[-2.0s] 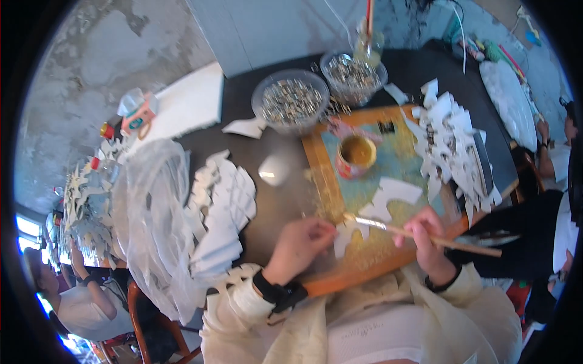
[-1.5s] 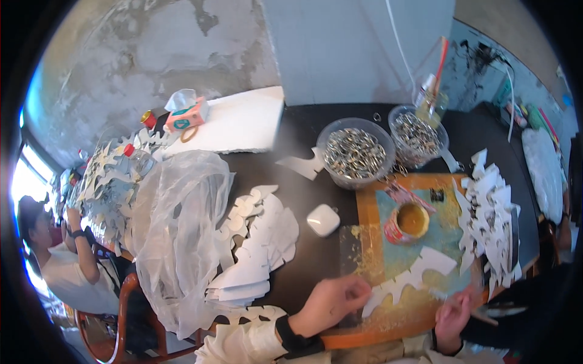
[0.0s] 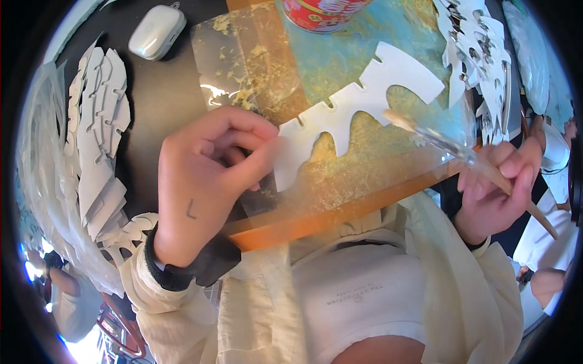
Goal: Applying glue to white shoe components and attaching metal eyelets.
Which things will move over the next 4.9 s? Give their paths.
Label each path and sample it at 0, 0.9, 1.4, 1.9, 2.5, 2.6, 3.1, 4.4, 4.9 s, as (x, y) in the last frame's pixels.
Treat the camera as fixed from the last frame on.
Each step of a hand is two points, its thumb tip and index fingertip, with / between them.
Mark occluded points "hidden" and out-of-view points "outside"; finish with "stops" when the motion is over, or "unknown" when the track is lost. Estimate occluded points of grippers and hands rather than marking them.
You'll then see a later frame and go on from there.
wooden-handled glue brush: (475, 162) (565, 185) (485, 210) (490, 173) hidden hidden hidden (475, 247) (475, 227)
white notched shoe component: (353, 102) (369, 86) (349, 78) (358, 77) (368, 108) (363, 103) (378, 125) (379, 164) (373, 159)
left hand: (278, 147)/(267, 139) (261, 140)/(255, 129) (240, 146)/(231, 131) (243, 143)/(237, 126) (231, 186)/(262, 175) (236, 185)/(264, 175) (233, 189)/(262, 181) (256, 226)/(281, 236) (253, 225)/(276, 239)

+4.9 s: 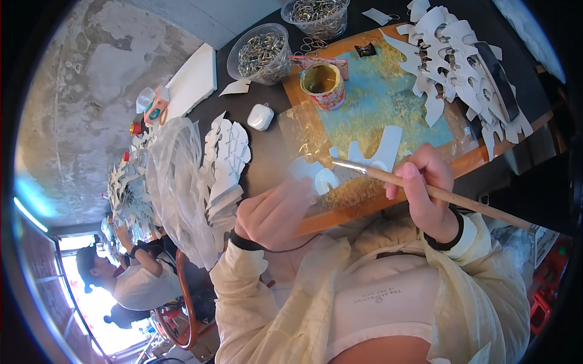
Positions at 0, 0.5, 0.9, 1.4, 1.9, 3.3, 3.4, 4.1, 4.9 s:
wooden-handled glue brush: (430, 190) (429, 204) (431, 212) (429, 204) (421, 184) (438, 106) (433, 85) (400, 20) (445, 151)
white notched shoe component: (351, 162) (349, 166) (348, 170) (349, 171) (347, 170) (334, 178) (332, 178) (335, 173) (334, 173)
left hand: (298, 193)/(302, 192) (294, 191)/(300, 189) (292, 195)/(300, 193) (296, 196)/(301, 196) (292, 195)/(294, 195) (283, 197)/(285, 194) (284, 197)/(285, 194) (287, 196)/(289, 196) (284, 192)/(287, 189)
right hand: (404, 166)/(407, 176) (429, 189)/(424, 192) (420, 191)/(417, 203) (423, 180)/(420, 196) (429, 161)/(424, 172) (428, 93)/(433, 102) (410, 74)/(416, 85) (349, 24)/(364, 38) (426, 128)/(425, 141)

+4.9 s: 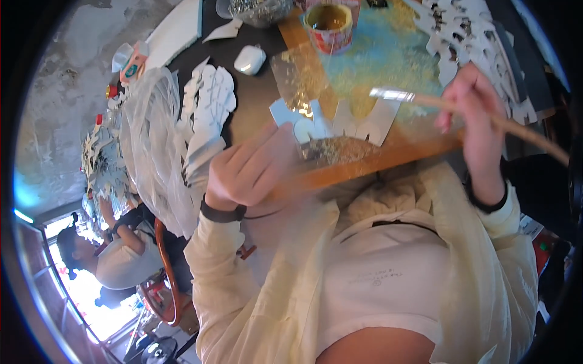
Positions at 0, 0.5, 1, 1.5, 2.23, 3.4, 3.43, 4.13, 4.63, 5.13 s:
wooden-handled glue brush: (469, 111) (408, 152) (408, 152) (410, 158) (465, 102) (421, 162) (426, 161) outside outside outside
white notched shoe component: (337, 126) (336, 130) (336, 128) (331, 133) (326, 136) (329, 134) (330, 134) (360, 107) (354, 116) (353, 115)
left hand: (276, 145)/(281, 141) (276, 154)/(282, 152) (269, 156)/(278, 153) (268, 157)/(277, 152) (263, 157)/(270, 156) (268, 152)/(272, 150) (267, 153)/(270, 150) (295, 132)/(304, 122) (294, 143)/(301, 131) (292, 142)/(301, 128)
right hand: (450, 83)/(447, 98) (390, 129)/(391, 147) (392, 130)/(391, 147) (393, 136)/(393, 150) (500, 107)/(472, 111) (407, 136)/(408, 154) (417, 133)/(417, 151) outside (335, 2)/(351, 9) outside

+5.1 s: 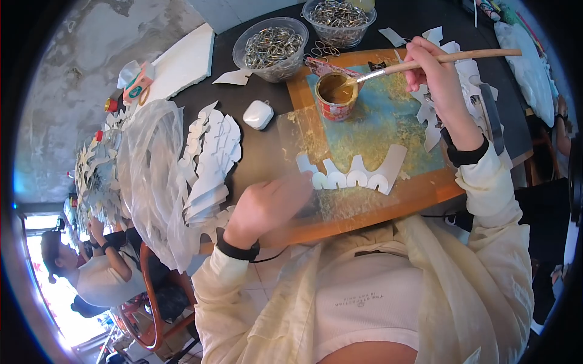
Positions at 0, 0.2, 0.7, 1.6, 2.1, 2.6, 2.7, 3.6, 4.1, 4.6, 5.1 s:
wooden-handled glue brush: (430, 60) (443, 71) (446, 189) (403, 222) (414, 211) (423, 196) (420, 189) (403, 222) (417, 229) (419, 218) (407, 216)
right hand: (410, 45)/(411, 64) (423, 54)/(423, 71) (424, 169)/(424, 171) (383, 213)/(387, 208) (393, 202)/(398, 201) (395, 187)/(399, 189) (393, 182)/(396, 184) (388, 210)/(393, 208) (392, 215)/(395, 211) (394, 208)/(401, 206) (382, 206)/(388, 204)

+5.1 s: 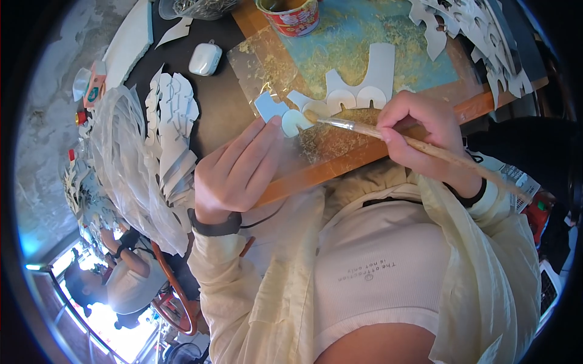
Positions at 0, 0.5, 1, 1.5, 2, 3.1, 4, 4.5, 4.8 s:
wooden-handled glue brush: (421, 146) (429, 140) (431, 135) (481, 85) (543, 143) (388, 42) (369, 11) stops
white notched shoe component: (329, 102) (327, 104) (327, 99) (337, 98) (342, 122) (353, 86) (351, 79) (351, 94) (337, 83)
left hand: (264, 142)/(270, 136) (262, 143)/(267, 140) (263, 138)/(271, 131) (268, 122)/(262, 113) (269, 161)/(263, 144) (287, 108)/(281, 106) (297, 94)/(296, 91) (307, 116)/(302, 112) (295, 102)/(284, 97)
right hand: (384, 135)/(392, 131) (392, 132)/(397, 131) (396, 124)/(404, 121) (486, 69)/(457, 63) (547, 173)/(520, 120) (376, 19)/(357, 7) (407, 54)/(379, 44) (389, 59)/(367, 39) (373, 77)/(381, 56)

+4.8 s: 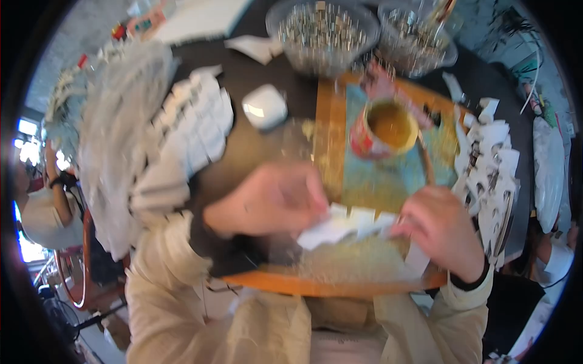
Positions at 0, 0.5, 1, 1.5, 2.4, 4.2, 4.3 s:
white notched shoe component: (366, 225) (383, 215) (388, 207) (388, 208) (392, 204) (422, 362) (422, 361)
left hand: (323, 221)/(317, 210) (326, 208)/(317, 200) (328, 210)/(327, 203) (333, 210)/(333, 202) (331, 192)/(330, 185) outside outside
right hand: (394, 232)/(411, 219) (410, 215)/(426, 199) (459, 207)/(463, 189) (341, 28)/(333, 25) (342, 24)/(328, 23) (459, 319)/(484, 332) (457, 321)/(482, 333)

